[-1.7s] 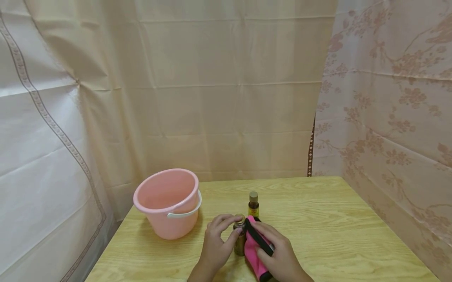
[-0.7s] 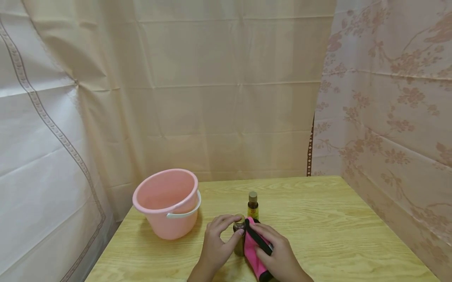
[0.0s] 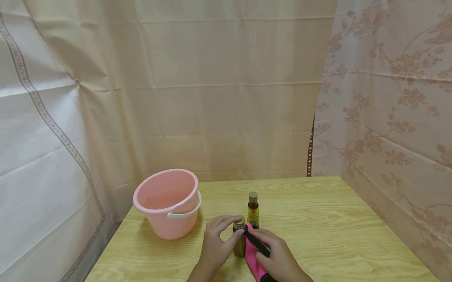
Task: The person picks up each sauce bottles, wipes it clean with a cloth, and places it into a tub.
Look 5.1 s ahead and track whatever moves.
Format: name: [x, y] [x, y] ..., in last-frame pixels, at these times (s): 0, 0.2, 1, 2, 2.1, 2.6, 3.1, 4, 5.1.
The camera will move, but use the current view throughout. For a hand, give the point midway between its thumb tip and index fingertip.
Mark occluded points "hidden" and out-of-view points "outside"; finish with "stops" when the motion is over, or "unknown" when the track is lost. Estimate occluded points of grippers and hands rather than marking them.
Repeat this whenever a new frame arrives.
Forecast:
brown sauce bottle with gold cap: [239, 239] [239, 239] [238, 239] [218, 212] [214, 207] [197, 185] [186, 171] [177, 187] [171, 196]
left hand: [243, 224] [242, 224] [242, 223] [224, 194] [220, 189] [201, 166] [188, 150] [177, 170] [170, 183]

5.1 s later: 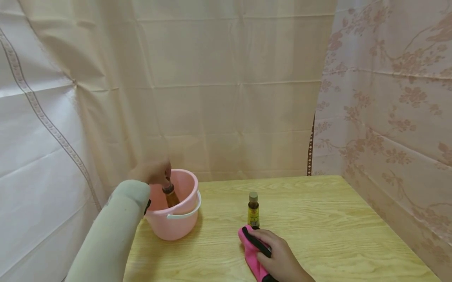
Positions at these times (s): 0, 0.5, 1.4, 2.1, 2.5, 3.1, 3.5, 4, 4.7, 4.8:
pink cloth with black trim: [253, 253] [253, 253] [253, 253] [254, 253] [254, 253] [254, 253] [257, 251] [269, 246] [280, 236] [280, 236]
left hand: [170, 183] [172, 189] [174, 193] [174, 194] [172, 193] [179, 178] [189, 167] [218, 175] [254, 193] [256, 193]
right hand: [253, 242] [253, 242] [253, 242] [253, 242] [252, 242] [253, 242] [256, 240] [270, 233] [282, 222] [282, 221]

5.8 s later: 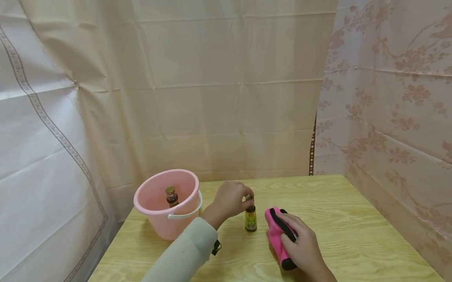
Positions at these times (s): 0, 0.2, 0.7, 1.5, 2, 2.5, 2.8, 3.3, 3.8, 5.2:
sauce bottle with yellow label: [251, 215] [248, 218] [245, 227] [244, 236] stops
pink cloth with black trim: [279, 237] [278, 238] [274, 238] [260, 240] [259, 240] [258, 240] [258, 242] [259, 246] [259, 249] [259, 245]
left hand: [254, 201] [252, 204] [250, 211] [249, 220] [247, 218] stops
right hand: [280, 223] [279, 223] [275, 225] [260, 229] [255, 228] [254, 228] [255, 229] [255, 232] [255, 235] [256, 231]

